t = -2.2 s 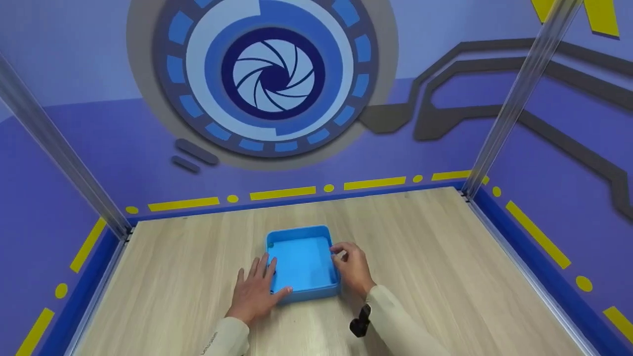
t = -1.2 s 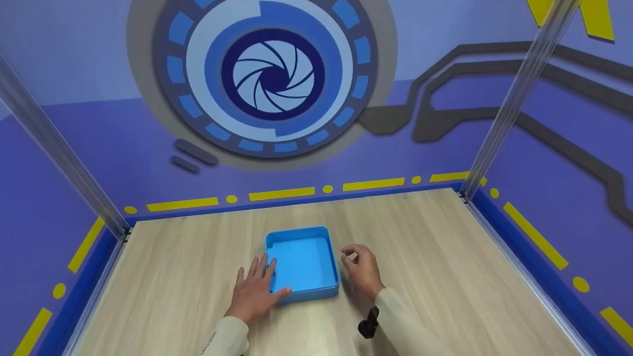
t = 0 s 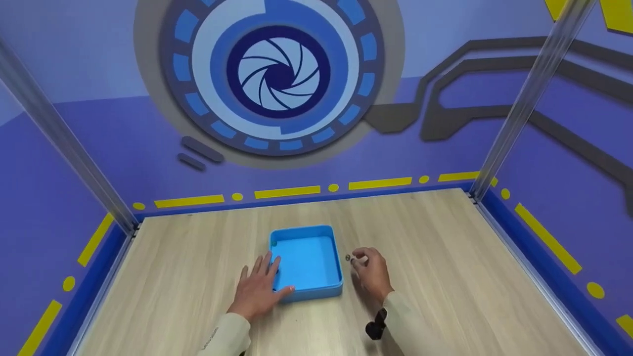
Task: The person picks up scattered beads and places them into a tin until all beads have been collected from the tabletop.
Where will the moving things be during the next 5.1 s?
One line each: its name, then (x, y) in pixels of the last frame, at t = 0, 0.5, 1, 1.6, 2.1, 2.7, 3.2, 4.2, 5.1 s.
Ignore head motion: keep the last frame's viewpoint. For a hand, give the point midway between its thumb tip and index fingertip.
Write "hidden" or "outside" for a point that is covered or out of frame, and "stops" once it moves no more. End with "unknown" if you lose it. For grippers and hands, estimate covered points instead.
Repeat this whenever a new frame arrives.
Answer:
dark blue bead: (353, 261) (353, 261) (353, 261) (353, 261) (353, 261) (353, 261) (352, 260) hidden (349, 247)

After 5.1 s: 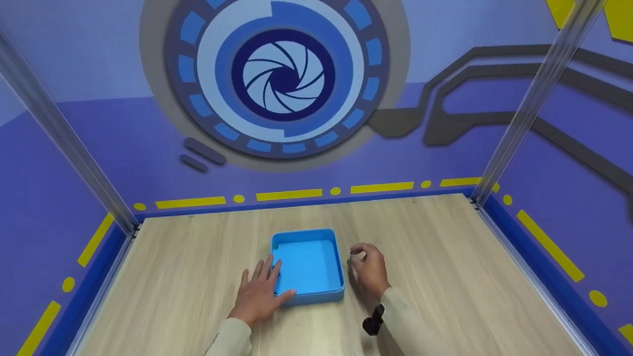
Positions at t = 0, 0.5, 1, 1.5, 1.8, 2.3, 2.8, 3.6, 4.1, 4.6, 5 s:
dark blue bead: (351, 251) (347, 248) (342, 249) (338, 251) (334, 250) (330, 250) (330, 251) (324, 251) (321, 254) stops
right hand: (355, 257) (350, 252) (345, 252) (340, 253) (337, 252) (334, 253) (332, 253) (326, 255) (321, 257) stops

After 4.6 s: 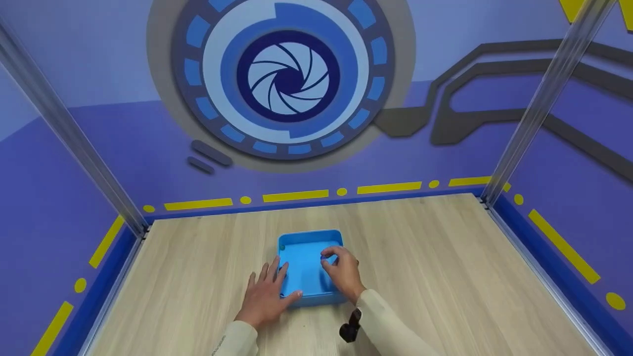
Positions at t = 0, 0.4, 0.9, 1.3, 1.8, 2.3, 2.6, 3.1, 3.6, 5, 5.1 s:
dark blue bead: (322, 256) (322, 257) (301, 275) (283, 291) stops
right hand: (325, 261) (325, 261) (325, 260) (329, 258) (333, 257) (335, 255) (336, 254) (346, 252) (355, 251) (366, 259) (365, 259)

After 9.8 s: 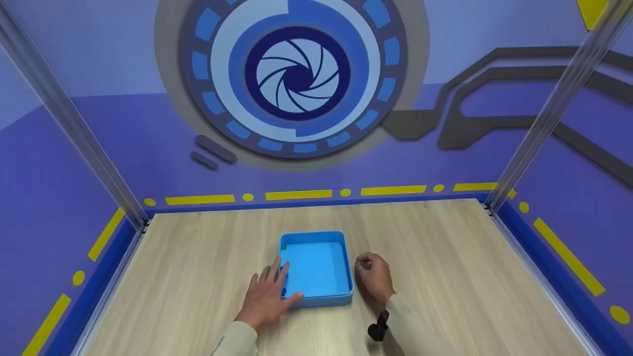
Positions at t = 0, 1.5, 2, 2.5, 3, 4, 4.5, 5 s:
gray-green glass bead: (358, 261) (351, 255) (350, 255) (346, 254) (343, 254) (333, 255) stops
right hand: (360, 266) (353, 258) (352, 258) (348, 257) (345, 257) (336, 257) stops

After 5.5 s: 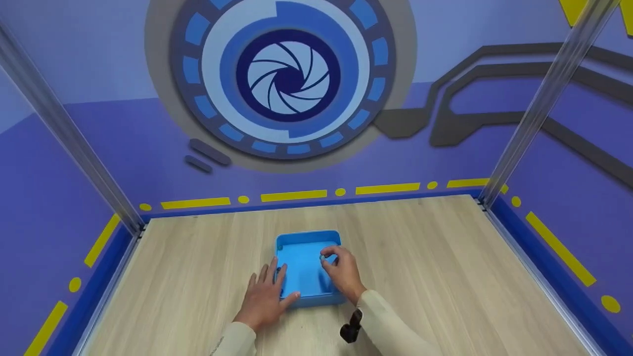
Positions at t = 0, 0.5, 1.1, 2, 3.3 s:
gray-green glass bead: (322, 257) (318, 258) (316, 260) (314, 262) (296, 280)

